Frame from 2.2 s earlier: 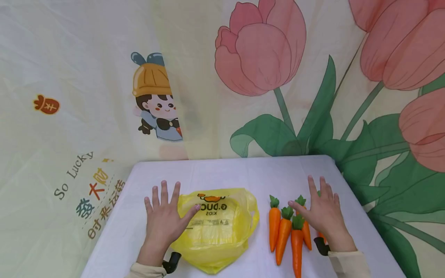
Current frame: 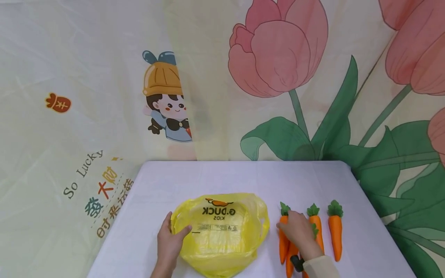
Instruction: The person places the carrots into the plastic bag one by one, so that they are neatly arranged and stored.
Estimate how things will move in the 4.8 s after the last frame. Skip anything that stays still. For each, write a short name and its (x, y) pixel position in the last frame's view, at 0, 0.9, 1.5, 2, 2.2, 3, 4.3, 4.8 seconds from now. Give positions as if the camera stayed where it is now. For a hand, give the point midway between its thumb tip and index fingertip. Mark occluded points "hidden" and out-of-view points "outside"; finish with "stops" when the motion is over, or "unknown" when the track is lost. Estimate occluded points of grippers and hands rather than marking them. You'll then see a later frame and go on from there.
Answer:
orange toy carrot: (284, 233) (281, 227) (245, 204) (212, 216) (206, 223) (205, 230) stops
right hand: (270, 220) (270, 210) (240, 187) (206, 203) (199, 212) (194, 218) (194, 222) (225, 209)

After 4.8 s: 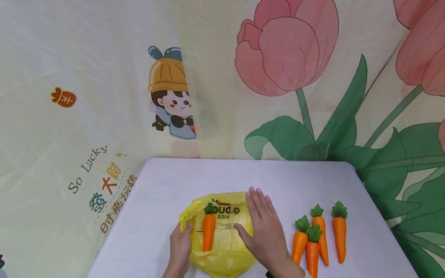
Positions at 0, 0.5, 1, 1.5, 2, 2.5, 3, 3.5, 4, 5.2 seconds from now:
orange toy carrot: (299, 245) (299, 245) (298, 244) (295, 245) (289, 243) (279, 236) (251, 224) (231, 211) (222, 220) (221, 226)
right hand: (230, 208) (280, 220) (284, 236) (281, 238) (274, 236) (263, 223) (240, 210) (224, 200) (213, 210) (213, 218)

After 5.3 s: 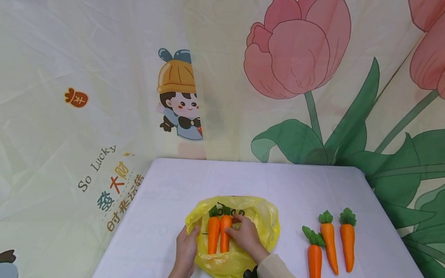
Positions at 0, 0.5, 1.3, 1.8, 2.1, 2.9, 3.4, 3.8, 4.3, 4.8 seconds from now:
orange toy carrot: (315, 259) (315, 259) (315, 259) (315, 259) (315, 259) (315, 259) (314, 258) (313, 261) (297, 265) (280, 265)
right hand: (218, 220) (213, 221) (225, 213) (263, 212) (284, 224) (294, 248) (299, 254) (297, 258) (281, 257) (264, 252)

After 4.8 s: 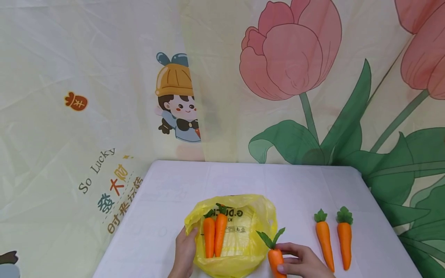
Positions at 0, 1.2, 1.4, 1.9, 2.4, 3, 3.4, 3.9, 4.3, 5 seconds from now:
orange toy carrot: (277, 262) (230, 222) (231, 227) (233, 232) stops
right hand: (262, 250) (224, 211) (224, 218) (222, 223) (223, 219) (223, 219) (222, 215) (252, 201) (291, 204) (308, 226)

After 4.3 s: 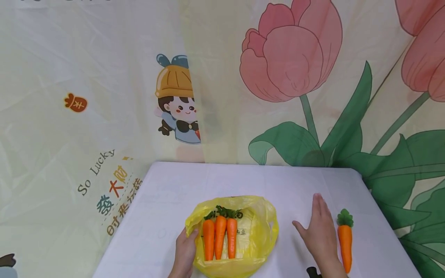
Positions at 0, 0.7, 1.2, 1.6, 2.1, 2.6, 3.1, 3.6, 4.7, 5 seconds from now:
orange toy carrot: (323, 240) (323, 240) (321, 237) (309, 239) (280, 228) (239, 220) (238, 226) (242, 232) (242, 237) (242, 237)
right hand: (291, 207) (308, 229) (308, 233) (293, 227) (266, 212) (234, 204) (231, 213) (233, 222) (241, 215) (269, 208)

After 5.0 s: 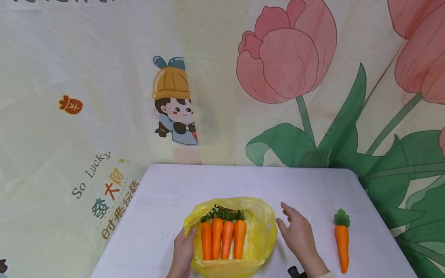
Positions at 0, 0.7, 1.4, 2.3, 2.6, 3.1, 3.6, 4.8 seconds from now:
orange toy carrot: (341, 242) (341, 242) (342, 242) (300, 226) (276, 219) (241, 216) (242, 226) (248, 233)
right hand: (267, 209) (331, 218) (329, 233) (285, 214) (263, 208) (233, 204) (232, 216) (235, 224)

